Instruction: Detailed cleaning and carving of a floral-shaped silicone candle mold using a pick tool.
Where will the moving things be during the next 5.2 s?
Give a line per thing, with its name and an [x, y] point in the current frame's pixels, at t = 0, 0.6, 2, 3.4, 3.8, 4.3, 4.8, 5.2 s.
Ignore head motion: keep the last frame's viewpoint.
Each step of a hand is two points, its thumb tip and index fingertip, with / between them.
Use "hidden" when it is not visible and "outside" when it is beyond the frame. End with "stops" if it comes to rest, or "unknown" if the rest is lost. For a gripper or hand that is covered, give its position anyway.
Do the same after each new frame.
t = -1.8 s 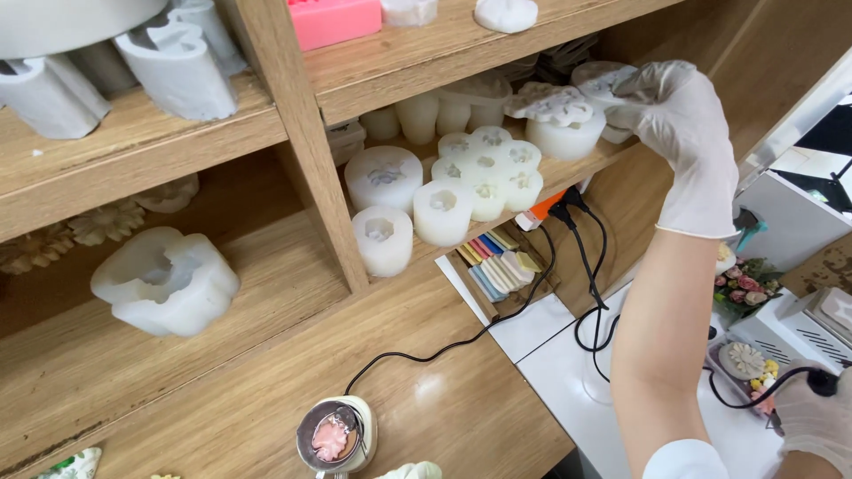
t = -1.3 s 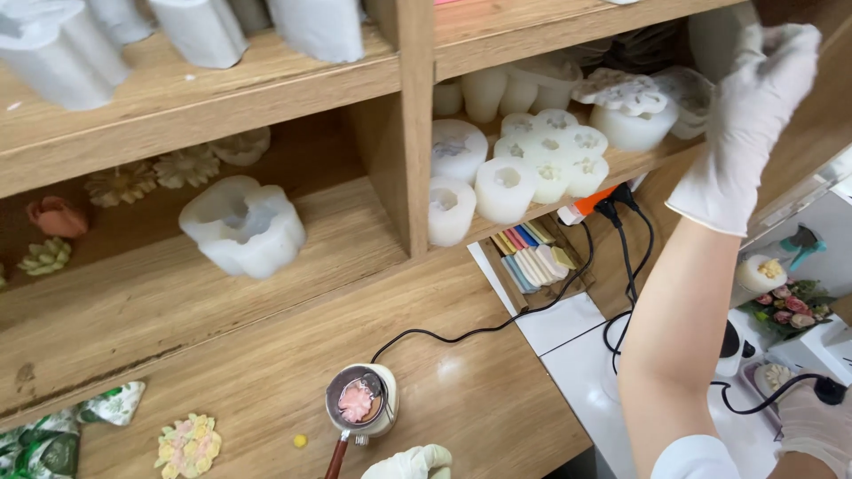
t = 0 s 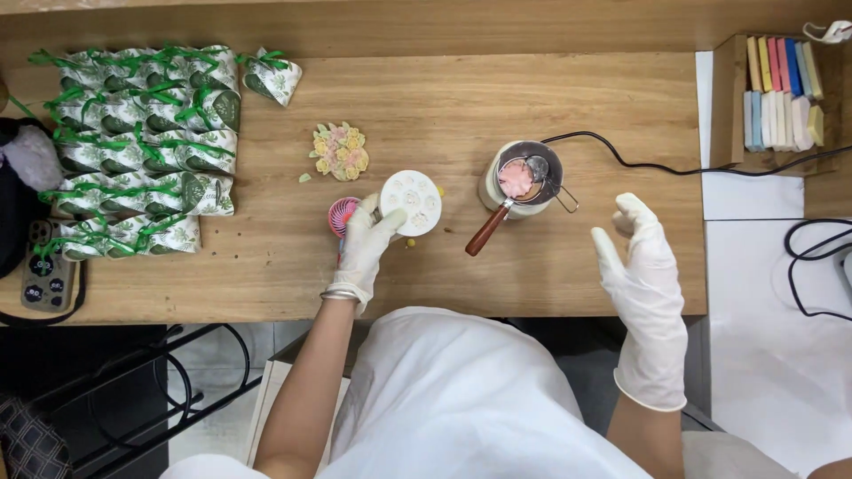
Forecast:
round white silicone flower mold: [410, 204] [516, 226] [498, 272] outside outside outside outside outside
left hand: [405, 210]/[402, 194] [482, 225]/[487, 204] [483, 243]/[493, 244] outside outside outside outside outside
right hand: [600, 234]/[626, 202] [559, 202]/[576, 165] [607, 265]/[602, 257] outside outside outside outside outside

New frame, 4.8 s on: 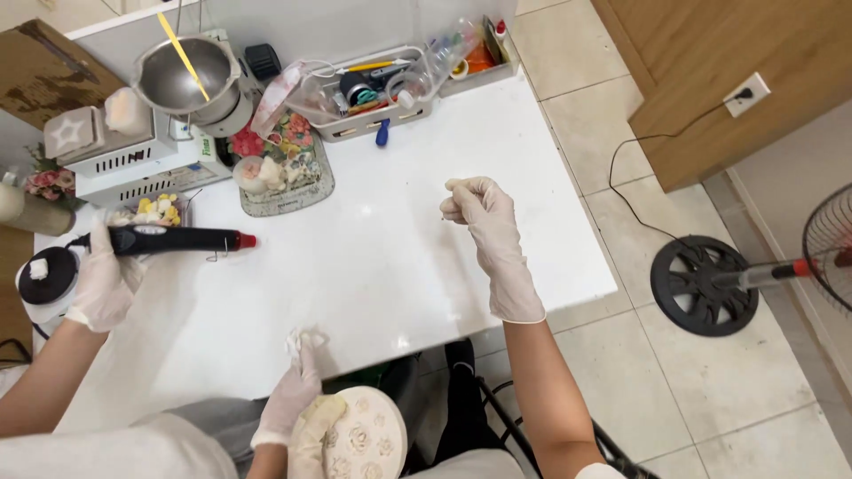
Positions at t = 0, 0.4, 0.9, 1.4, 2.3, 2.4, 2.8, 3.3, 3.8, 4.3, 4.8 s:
round white silicone flower mold: [362, 435] [374, 449] [361, 453] [390, 473] outside outside outside outside outside outside outside
wooden-handled metal pick tool: hidden hidden hidden [418, 212] outside outside outside outside outside outside outside
left hand: [252, 319]/[247, 284] [42, 290]/[81, 293] [38, 337]/[79, 336] [27, 353]/[68, 350] outside outside outside outside outside outside outside
right hand: [457, 190]/[450, 189] [403, 120]/[400, 109] [336, 169]/[333, 168] [394, 225]/[395, 205] outside outside outside outside outside outside outside

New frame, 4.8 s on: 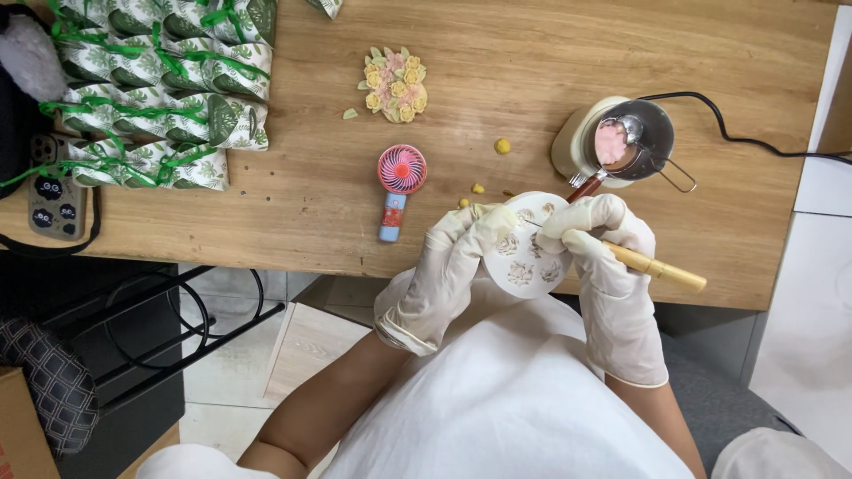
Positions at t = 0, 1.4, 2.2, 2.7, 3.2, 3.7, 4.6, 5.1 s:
round white silicone flower mold: [530, 245] [551, 243] [549, 236] [550, 236] stops
wooden-handled metal pick tool: [626, 257] [659, 254] [652, 251] [650, 258] [666, 258] [649, 266] [691, 233] [675, 264]
left hand: [493, 221]/[508, 215] [517, 216]/[531, 211] [520, 214]/[532, 207] [517, 213]/[529, 205] [520, 213]/[536, 208] [522, 213]/[536, 210] [530, 218]/[536, 213] [536, 212]/[541, 208]
right hand: [570, 232]/[569, 229] [599, 223]/[600, 222] [591, 222]/[592, 222] [593, 225]/[597, 220] [597, 234]/[599, 231] [583, 231]/[584, 227] [634, 214]/[627, 214] [618, 227]/[619, 223]

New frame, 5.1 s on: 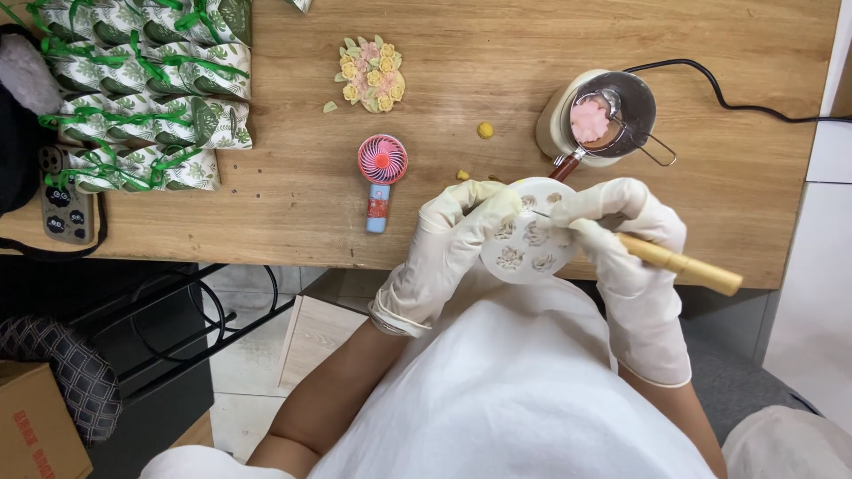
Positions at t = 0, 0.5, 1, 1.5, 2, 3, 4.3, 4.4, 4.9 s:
round white silicone flower mold: [530, 230] [529, 225] [525, 224] [523, 238] [522, 232] [530, 232] [526, 250] [525, 249] [523, 238]
wooden-handled metal pick tool: [647, 251] [636, 255] [628, 257] [644, 229] [642, 233] [635, 245] [620, 194] [620, 194] [587, 234]
left hand: [507, 204]/[514, 200] [515, 208]/[522, 201] [514, 208]/[519, 203] [513, 217]/[516, 211] [512, 212]/[519, 209] [512, 209]/[518, 211] [546, 196]/[583, 182] [537, 198]/[578, 197] [515, 176]/[548, 175]
right hand: [589, 216]/[588, 212] [567, 215]/[569, 214] [568, 212]/[568, 208] [580, 222]/[563, 218] [571, 215]/[564, 214] [565, 220]/[562, 216] [577, 200]/[533, 180] [575, 197]/[536, 175] [550, 182]/[590, 185]

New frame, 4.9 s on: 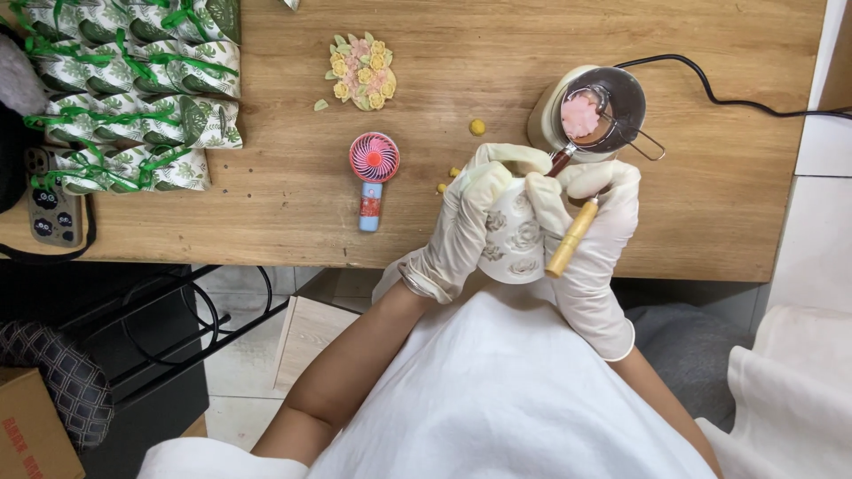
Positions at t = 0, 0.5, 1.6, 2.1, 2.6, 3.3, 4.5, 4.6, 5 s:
round white silicone flower mold: [515, 234] [507, 256] [498, 269] [500, 263] [493, 264] [494, 265] [479, 271] stops
wooden-handled metal pick tool: [578, 229] [684, 291] [659, 293] [658, 293] [631, 285] [630, 283] [621, 299] [631, 298] [632, 298]
left hand: [505, 172]/[538, 171] [504, 162]/[555, 197] [502, 183]/[521, 216] [500, 174]/[520, 207] [503, 165]/[525, 215] [505, 166]/[523, 214] [493, 181]/[502, 218] [492, 183]/[499, 220] [491, 183]/[494, 216]
right hand: [540, 178]/[580, 180] [609, 240]/[629, 231] [558, 247]/[585, 253] [558, 246]/[578, 249] [544, 249]/[562, 246] [540, 249]/[563, 244] [531, 262]/[546, 261] [534, 260]/[553, 260] [536, 256]/[562, 260]

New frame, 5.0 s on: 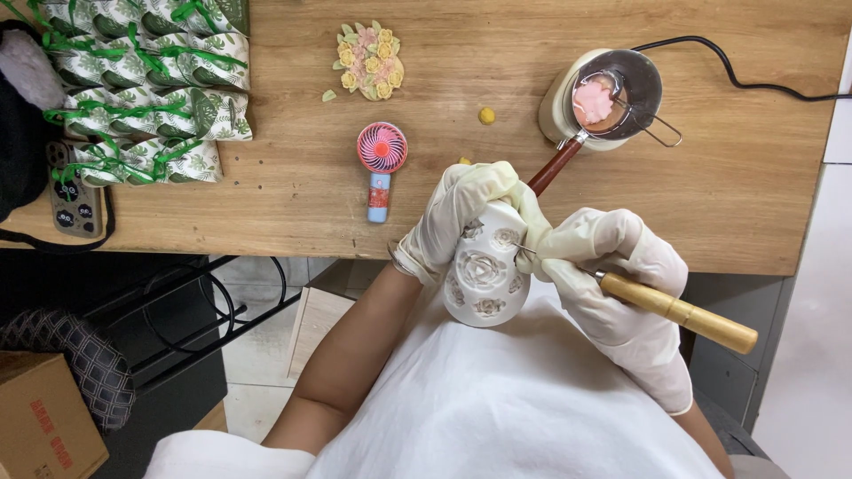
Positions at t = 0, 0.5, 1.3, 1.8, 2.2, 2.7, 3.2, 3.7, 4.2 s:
round white silicone flower mold: [486, 266] [485, 253] [484, 249] [499, 248] [503, 249] [497, 248] stops
wooden-handled metal pick tool: [642, 295] [616, 303] [620, 296] [605, 303] [605, 304] [608, 305] [606, 304] [615, 299] [622, 300]
left hand: [497, 177]/[501, 211] [496, 152]/[518, 206] [489, 142]/[509, 208] [482, 145]/[521, 201] [487, 153]/[522, 197] [476, 145]/[516, 192] [484, 151]/[523, 202] [477, 143]/[517, 198] [480, 154]/[501, 199]
right hand: [543, 251]/[569, 255] [539, 249]/[561, 248] [546, 238]/[557, 237] [537, 242]/[551, 242] [544, 237]/[557, 241] [542, 238]/[554, 244] [539, 239]/[554, 243] [542, 239]/[556, 241] [553, 238]/[571, 233]

